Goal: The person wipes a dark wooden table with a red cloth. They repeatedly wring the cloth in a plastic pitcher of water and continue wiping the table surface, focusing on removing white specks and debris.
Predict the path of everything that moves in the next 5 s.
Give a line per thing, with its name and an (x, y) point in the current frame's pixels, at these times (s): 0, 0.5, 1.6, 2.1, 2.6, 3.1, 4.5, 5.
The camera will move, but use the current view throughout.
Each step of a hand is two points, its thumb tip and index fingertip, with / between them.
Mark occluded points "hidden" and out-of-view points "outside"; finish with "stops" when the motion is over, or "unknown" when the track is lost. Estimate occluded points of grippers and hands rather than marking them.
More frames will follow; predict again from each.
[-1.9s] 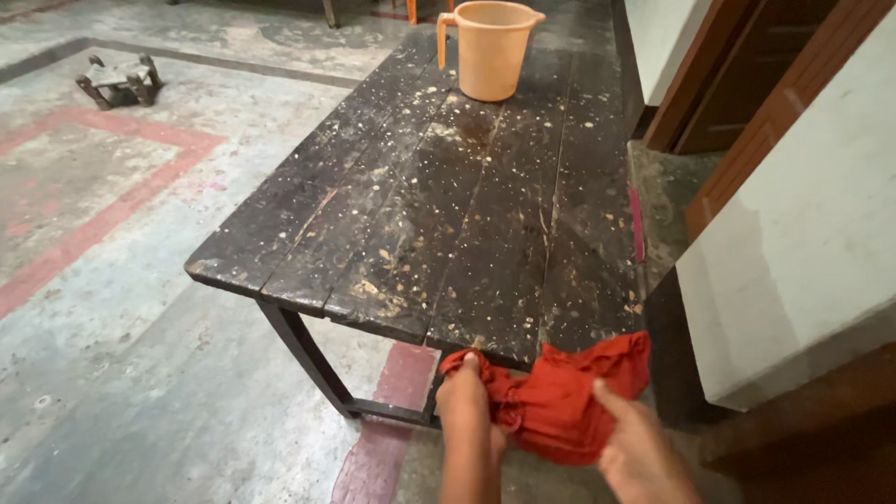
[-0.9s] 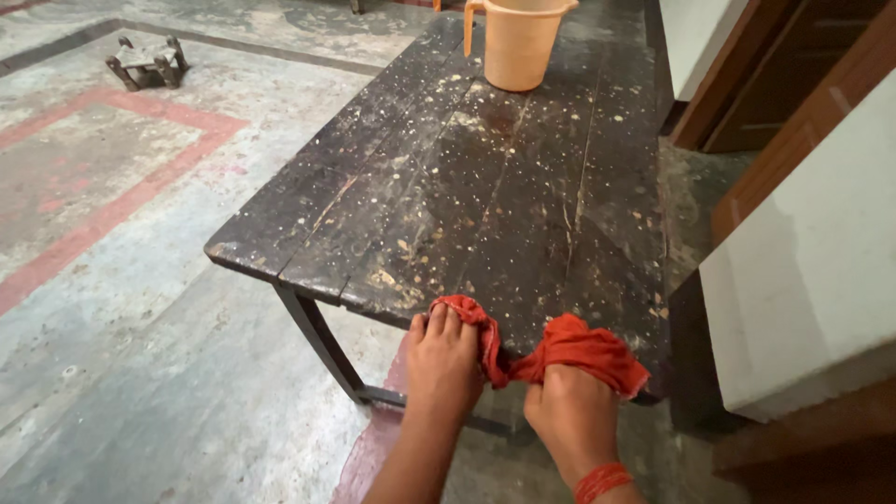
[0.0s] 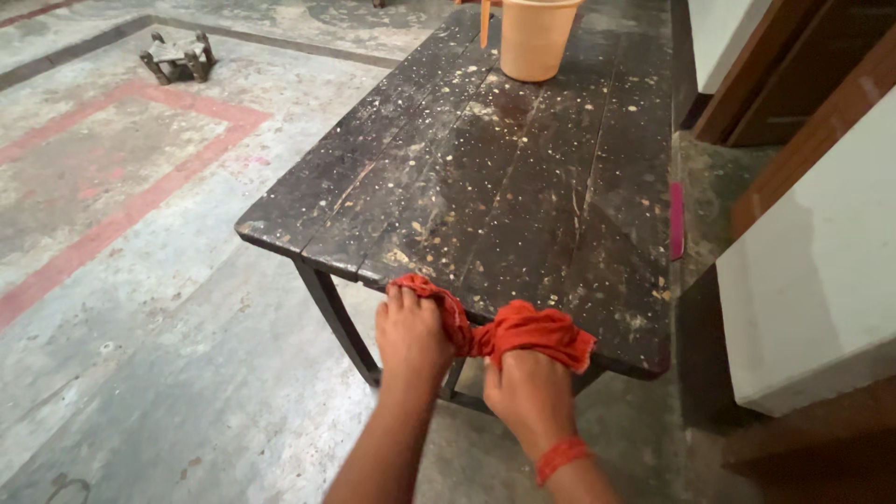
red cloth: (504, 330) (468, 347) (420, 318) (430, 309) (427, 317) (463, 324) (425, 309) (382, 277)
left hand: (437, 324)/(424, 308) (376, 303)/(410, 297) (338, 271)/(410, 255) (307, 277)/(373, 254) (281, 281)/(332, 249) (382, 255)/(370, 237) (355, 262)/(349, 252) (334, 287)/(343, 257)
right hand: (493, 361)/(497, 347) (575, 343)/(549, 320) (490, 292)/(461, 278) (538, 297)/(523, 276) (536, 307)/(512, 291) (508, 311)/(505, 311) (458, 287)/(477, 294) (367, 305)/(373, 282)

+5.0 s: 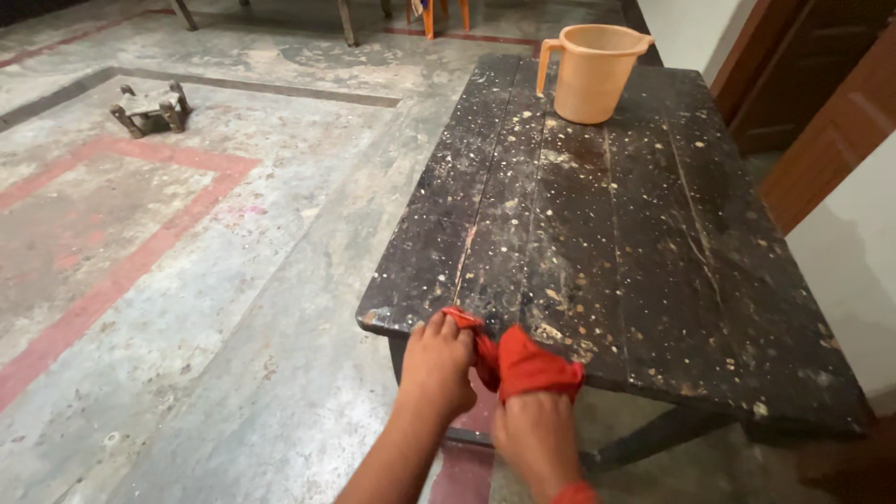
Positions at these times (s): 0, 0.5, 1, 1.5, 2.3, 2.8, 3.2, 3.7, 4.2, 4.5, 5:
red cloth: (515, 361) (516, 422) (507, 377) (463, 387) (451, 381) (491, 384) (390, 363) (401, 372) (449, 311) (419, 283) (436, 316)
left hand: (461, 377)/(465, 341) (398, 379)/(425, 373) (398, 351)/(457, 331) (340, 344)/(405, 323) (338, 340)/(405, 325) (355, 343)/(423, 337) (269, 328)/(343, 310) (342, 308)/(346, 289) (392, 293)/(375, 277) (374, 273)/(389, 293) (358, 303)/(366, 322)
right hand: (504, 396)/(505, 367) (590, 400)/(560, 383) (556, 348)/(523, 330) (521, 342)/(488, 327) (500, 341)/(474, 326) (569, 355)/(538, 331) (432, 326)/(411, 317) (422, 358)/(408, 356) (410, 321)/(428, 349) (391, 299)/(408, 321) (406, 330)/(426, 327)

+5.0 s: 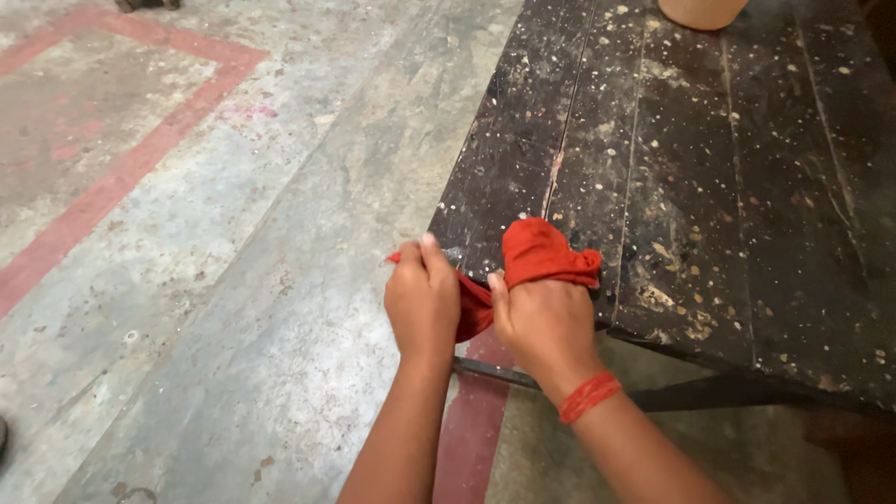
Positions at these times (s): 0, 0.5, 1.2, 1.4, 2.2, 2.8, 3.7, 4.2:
red cloth: (525, 262) (522, 195) (538, 215) (544, 232) (592, 200) (655, 181) (658, 202) (603, 201)
left hand: (429, 240)/(433, 262) (478, 201)/(453, 212) (472, 216)/(435, 209) (446, 228)/(418, 229) (575, 278)/(533, 236) (458, 227)/(442, 230) (560, 144)/(578, 129) (703, 88)/(684, 73)
right hand: (490, 277)/(511, 273) (487, 205)/(503, 234) (501, 224)/(518, 252) (512, 242)/(529, 267) (641, 104)/(604, 133) (775, 142)/(741, 154) (763, 183)/(708, 207) (688, 251)/(648, 267)

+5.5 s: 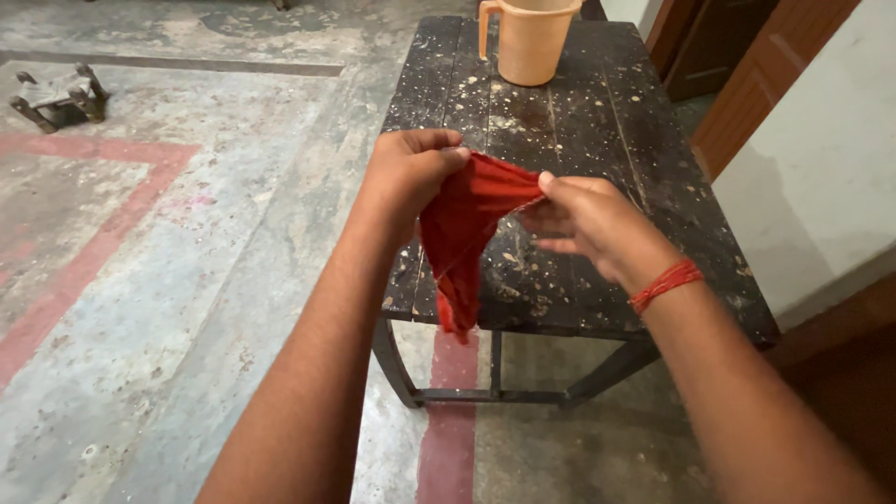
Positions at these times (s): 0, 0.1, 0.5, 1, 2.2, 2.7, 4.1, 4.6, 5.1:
red cloth: (465, 221) (465, 231) (541, 242) (526, 201) (482, 239) (475, 276) (422, 229) (410, 226) (404, 219)
left hand: (467, 154)/(466, 143) (482, 169)/(477, 154) (522, 264)/(531, 235) (382, 171)/(394, 158) (460, 239)/(436, 215) (453, 292)/(433, 255) (394, 230)/(358, 215) (384, 230)/(358, 208) (383, 223)/(355, 205)
right hand: (547, 176)/(523, 196) (549, 168)/(522, 188) (560, 101)/(544, 115) (659, 111)/(652, 109) (507, 234)/(518, 205) (480, 299)/(494, 259) (425, 242)/(437, 210) (414, 245)/(427, 212) (407, 238)/(418, 207)

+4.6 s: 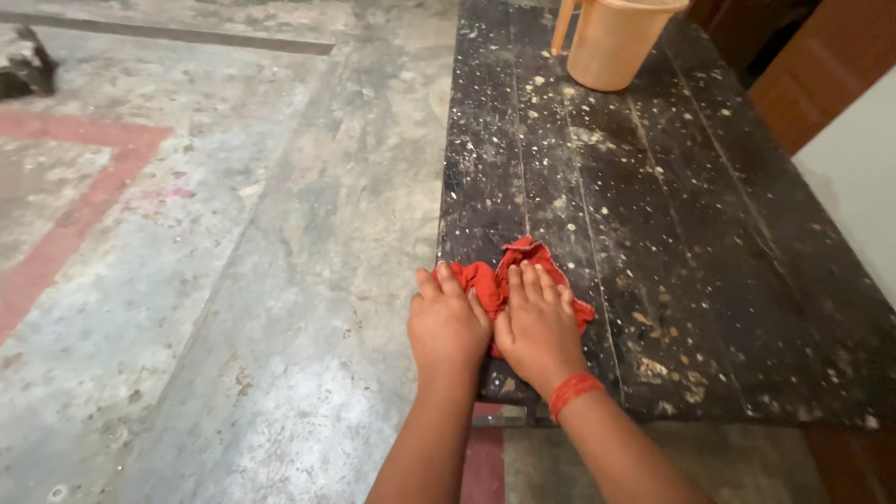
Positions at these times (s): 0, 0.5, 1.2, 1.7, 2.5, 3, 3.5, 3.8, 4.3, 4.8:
red cloth: (501, 284) (491, 273) (480, 204) (479, 199) (559, 249) (536, 287) (513, 282) (495, 286) (478, 353) (534, 392)
left hand: (471, 290)/(438, 261) (465, 277)/(428, 252) (452, 211)/(415, 197) (448, 209)/(417, 196) (528, 271)/(511, 230) (477, 294)/(453, 255) (470, 282)/(437, 247) (451, 288)/(430, 267) (433, 365)/(444, 372) (454, 439)/(466, 443)
right hand: (507, 307)/(519, 265) (496, 297)/(507, 257) (481, 221)/(495, 189) (479, 209)/(496, 177) (573, 274)/(593, 231) (556, 281)/(588, 250) (506, 320)/(529, 275) (477, 327)/(503, 280) (482, 387)/(508, 351) (572, 410)/(634, 391)

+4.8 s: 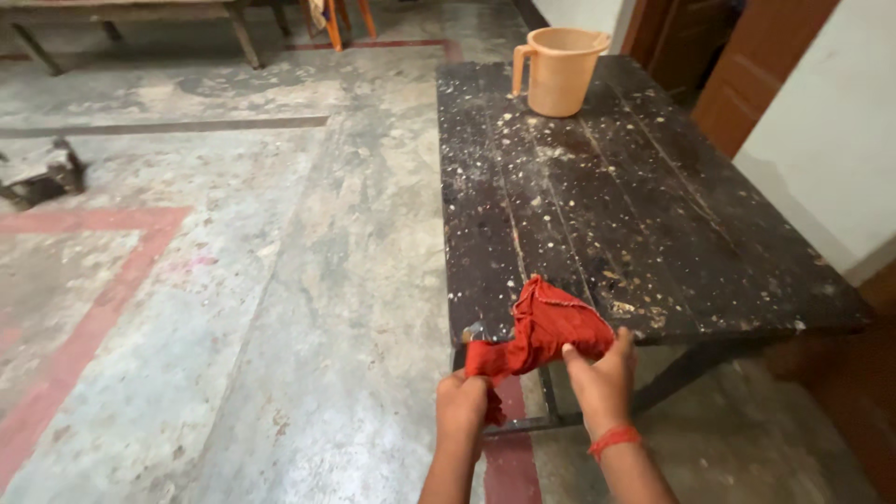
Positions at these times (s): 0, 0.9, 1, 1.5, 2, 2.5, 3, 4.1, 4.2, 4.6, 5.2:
red cloth: (539, 333) (460, 388) (461, 392) (468, 356) (438, 315) (453, 351) (461, 365) (451, 361) (447, 365) (447, 373) (444, 347)
left hand: (485, 380)/(494, 381) (405, 398)/(417, 423) (408, 391)/(419, 409) (426, 342)/(439, 355) (434, 321)/(447, 316) (431, 338)/(447, 341) (437, 357)/(453, 356) (423, 341)/(435, 333) (422, 345)/(436, 346) (426, 351)/(436, 368) (422, 322)/(445, 345)
right hand: (570, 341)/(612, 321) (519, 385)/(510, 379) (519, 379)/(505, 374) (500, 359)/(495, 357) (468, 347)/(463, 337) (460, 355)/(461, 336) (472, 372)/(469, 348) (444, 367)/(457, 338) (446, 368)/(456, 337) (445, 376)/(452, 371) (450, 357)/(449, 348)

